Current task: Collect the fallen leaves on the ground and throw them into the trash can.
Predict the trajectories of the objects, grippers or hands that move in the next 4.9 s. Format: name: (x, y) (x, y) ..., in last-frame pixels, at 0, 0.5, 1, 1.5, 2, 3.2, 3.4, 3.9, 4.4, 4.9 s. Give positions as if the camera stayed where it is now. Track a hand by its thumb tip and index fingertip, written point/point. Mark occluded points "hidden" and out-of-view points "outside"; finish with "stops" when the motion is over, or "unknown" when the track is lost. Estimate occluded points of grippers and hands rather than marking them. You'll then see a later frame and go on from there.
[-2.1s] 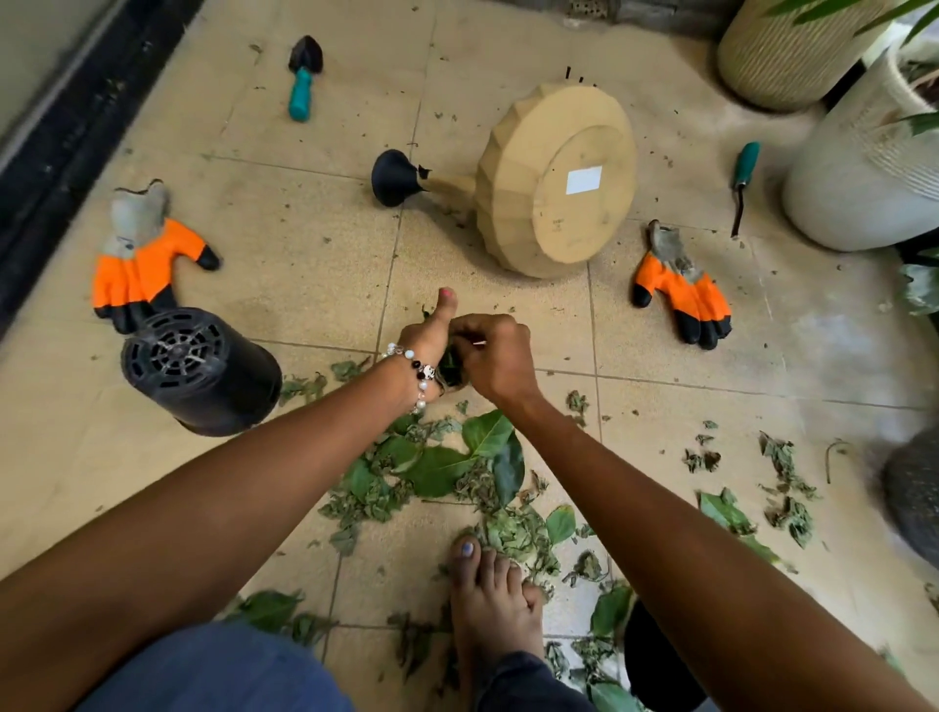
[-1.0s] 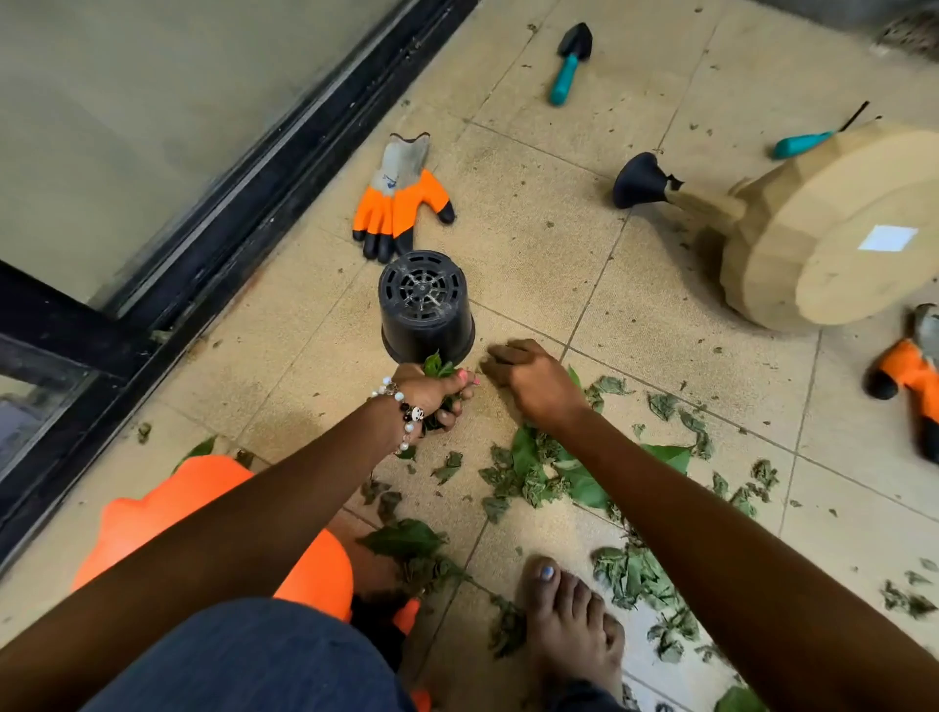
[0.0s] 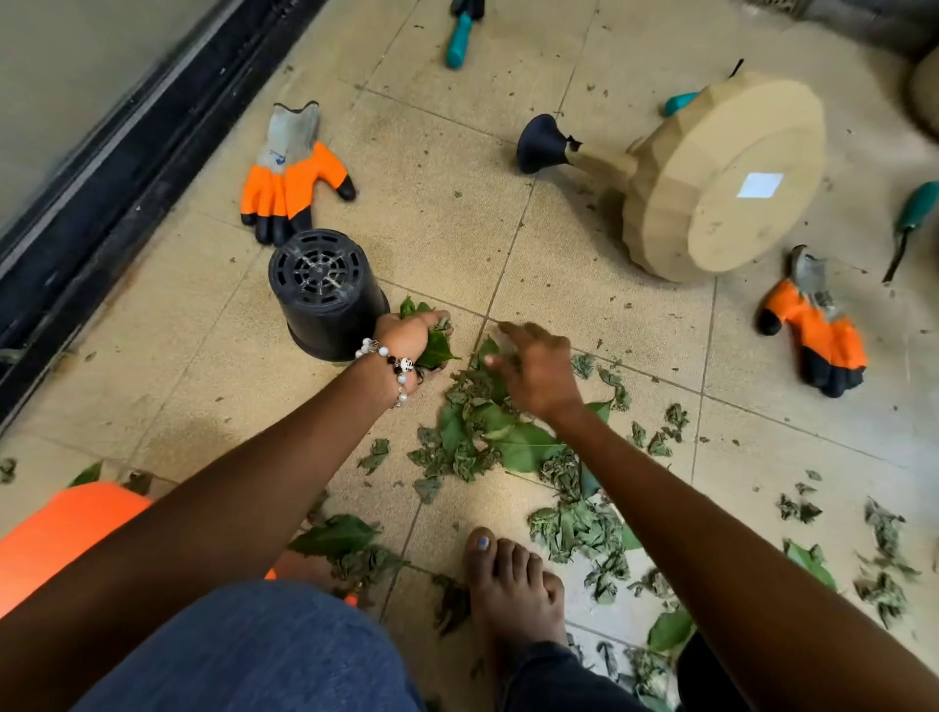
bunch of green and dried leaves: (430, 342) (458, 347) (516, 351) (517, 344) (542, 355) (473, 338) (447, 335) (444, 344) (489, 356) (465, 357)
left hand: (446, 316)/(438, 326) (464, 316)/(464, 331) (516, 287)/(529, 324) (531, 293)/(523, 321) (560, 307)/(552, 336) (485, 284)/(463, 314) (461, 274)/(434, 312) (454, 291)/(446, 323) (502, 312)/(499, 340) (474, 311)/(467, 339)
right hand: (482, 354)/(499, 332) (504, 338)/(507, 324) (527, 369)/(511, 328) (576, 376)/(600, 348) (661, 418)/(652, 390) (552, 397)/(544, 388) (484, 397)/(479, 363) (514, 406)/(507, 392) (500, 450)/(538, 371) (530, 393)/(537, 379)

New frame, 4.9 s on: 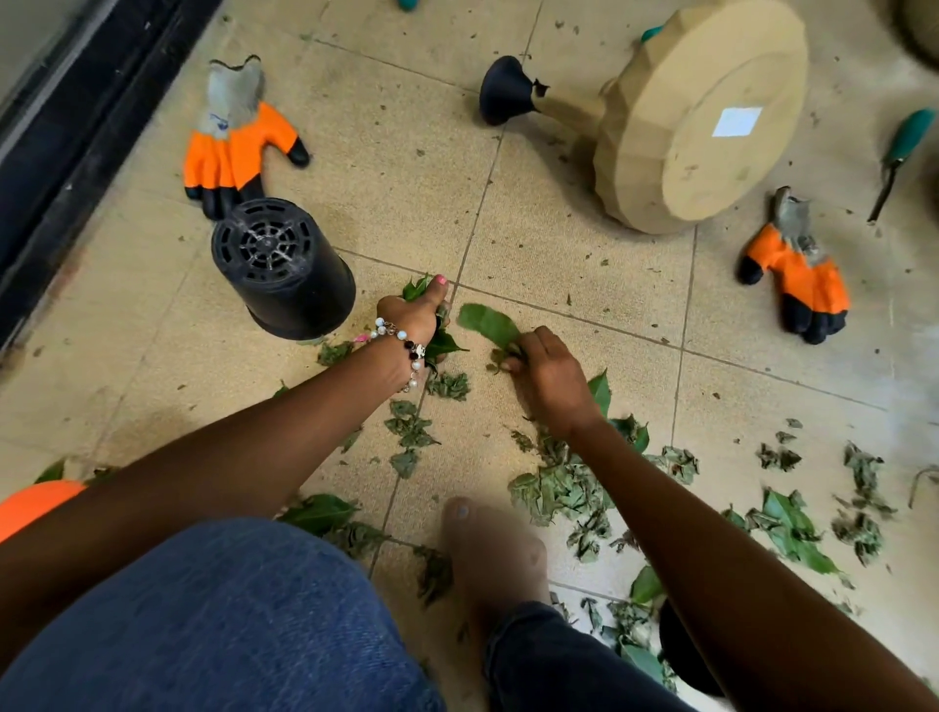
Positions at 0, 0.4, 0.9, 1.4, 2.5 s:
bunch of green and dried leaves: (436, 326) (493, 318) (520, 250) outside hidden
left hand: (442, 277)/(436, 307) (496, 243)/(489, 284) (493, 208)/(517, 232) outside unknown
right hand: (506, 359)/(513, 344) (562, 259)/(540, 278) (552, 203)/(531, 215) outside unknown

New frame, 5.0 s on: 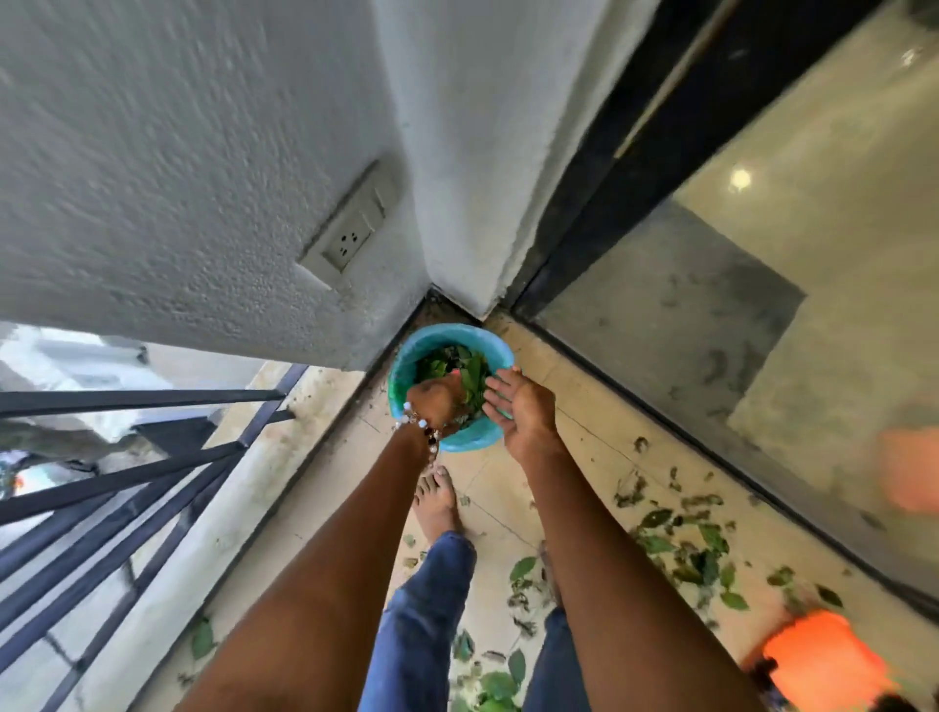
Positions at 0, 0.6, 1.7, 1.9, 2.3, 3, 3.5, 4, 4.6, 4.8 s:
left hand: (459, 379)/(463, 387) outside outside outside outside outside outside outside outside outside
right hand: (503, 370)/(491, 375) outside outside outside outside outside outside outside outside outside

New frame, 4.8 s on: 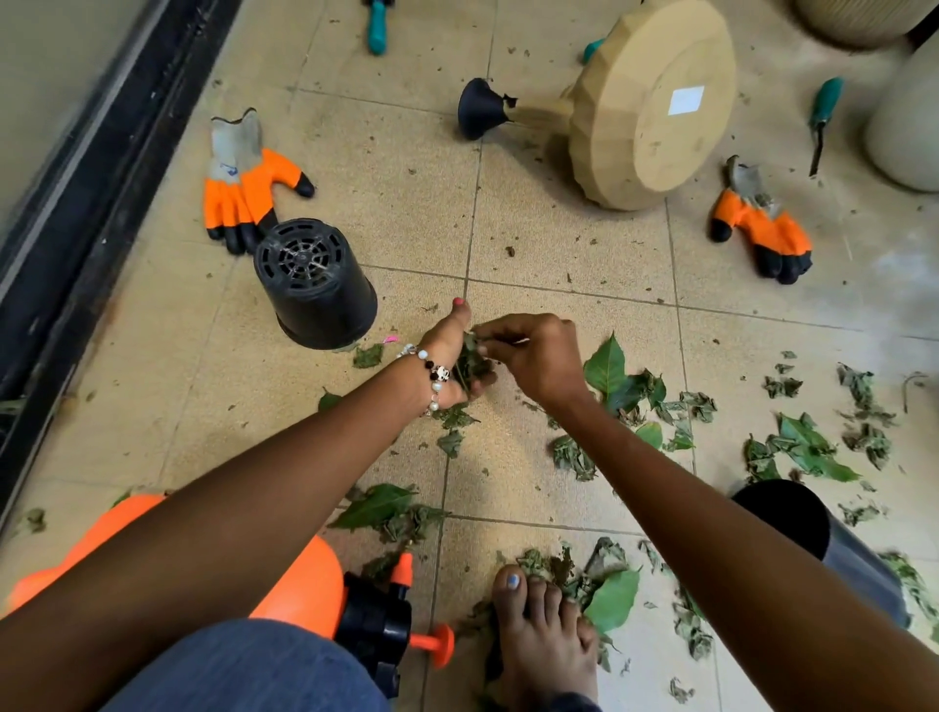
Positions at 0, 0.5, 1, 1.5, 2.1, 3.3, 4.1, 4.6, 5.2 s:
bunch of mostly dried leaves: (469, 361) (359, 376) hidden hidden hidden (505, 359) (515, 370) (571, 401) (542, 375)
left hand: (465, 297)/(486, 343) (361, 328)/(359, 350) (317, 346)/(318, 358) (308, 341)/(310, 357) (284, 343)/(285, 357) (485, 304)/(506, 337) (513, 316)/(526, 356) (586, 335)/(604, 386) (548, 360)/(560, 361)
right hand: (484, 347)/(479, 331) (446, 445)/(439, 391) (373, 374)/(369, 367) (390, 425)/(378, 421) (341, 430)/(344, 432) (577, 336)/(566, 320) (585, 384)/(586, 374) (569, 387)/(561, 385) (562, 447)/(566, 422)

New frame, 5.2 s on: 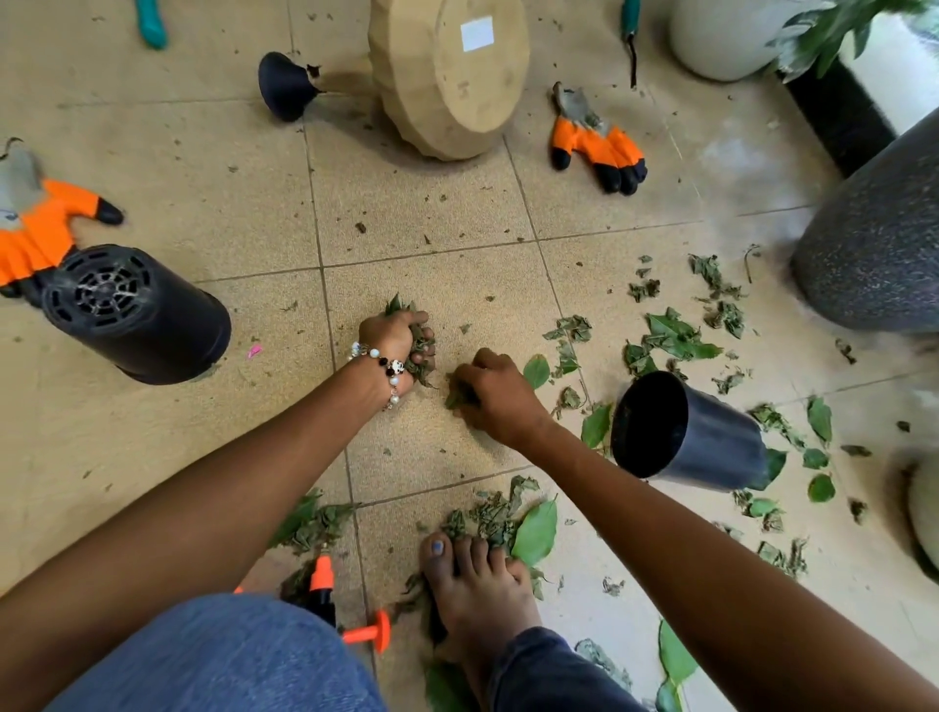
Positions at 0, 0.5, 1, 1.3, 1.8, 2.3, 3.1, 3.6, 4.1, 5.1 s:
bunch of mostly dried leaves: (418, 342) (447, 360) (431, 351) (435, 359) (422, 360) (413, 343) (463, 362) (414, 351) (374, 353) (570, 337)
left hand: (419, 326)/(431, 324) (444, 308)/(467, 340) (426, 303)/(432, 327) (431, 310)/(434, 331) (418, 297)/(439, 337) (431, 312)/(424, 324) (482, 336)/(471, 345) (438, 297)/(440, 328) (391, 334)/(392, 337) (588, 294)/(588, 314)
right hand: (457, 405)/(457, 380) (453, 334)/(442, 324) (504, 380)/(515, 350) (525, 406)/(518, 405) (427, 329)/(425, 318) (530, 322)/(535, 300) (551, 424)/(541, 410) (430, 337)/(434, 328) (431, 432)/(415, 423) (588, 320)/(586, 315)

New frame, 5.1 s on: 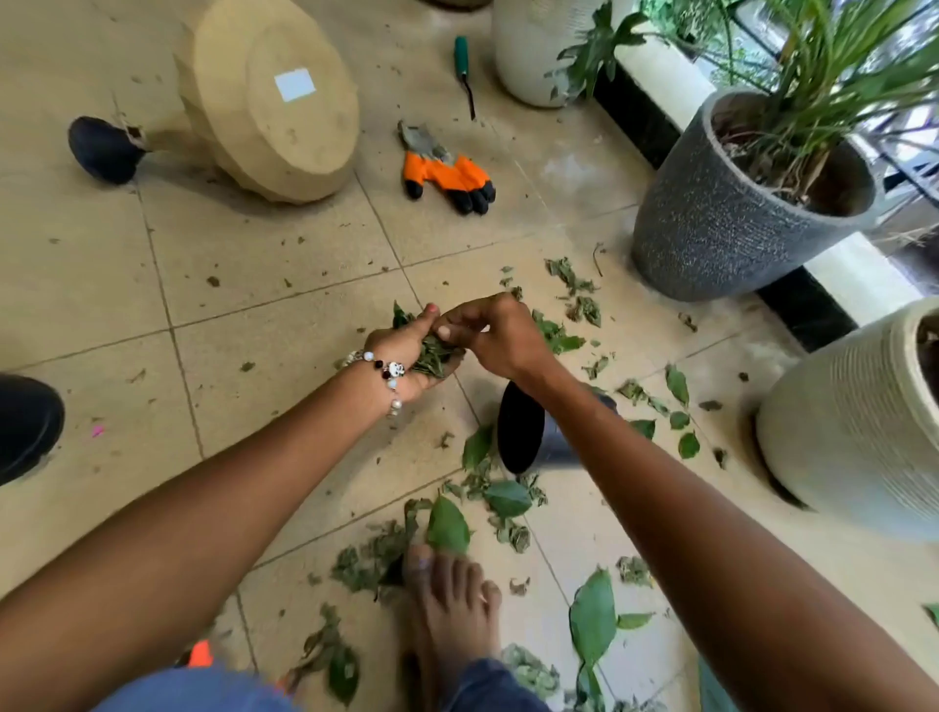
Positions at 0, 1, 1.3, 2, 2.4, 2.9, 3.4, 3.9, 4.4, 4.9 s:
bunch of mostly dried leaves: (431, 351) (444, 305) (466, 301) (453, 285) (463, 306) (470, 323) (480, 307) (451, 307) (442, 310) (483, 301)
left hand: (442, 307)/(446, 326) (457, 261)/(452, 292) (474, 249)/(479, 279) (465, 262)/(460, 270) (479, 281)/(465, 293) (497, 288)/(476, 307) (501, 258)/(491, 290) (466, 286)/(461, 294) (447, 288)/(447, 293) (492, 247)/(486, 281)
right hand: (441, 331)/(441, 328) (493, 297)/(492, 286) (466, 282)/(463, 276) (543, 271)/(548, 267) (578, 313)/(572, 292) (567, 306)/(561, 289) (505, 312)/(473, 300) (525, 366)/(550, 320) (521, 343)/(516, 332) (491, 299)/(484, 292)

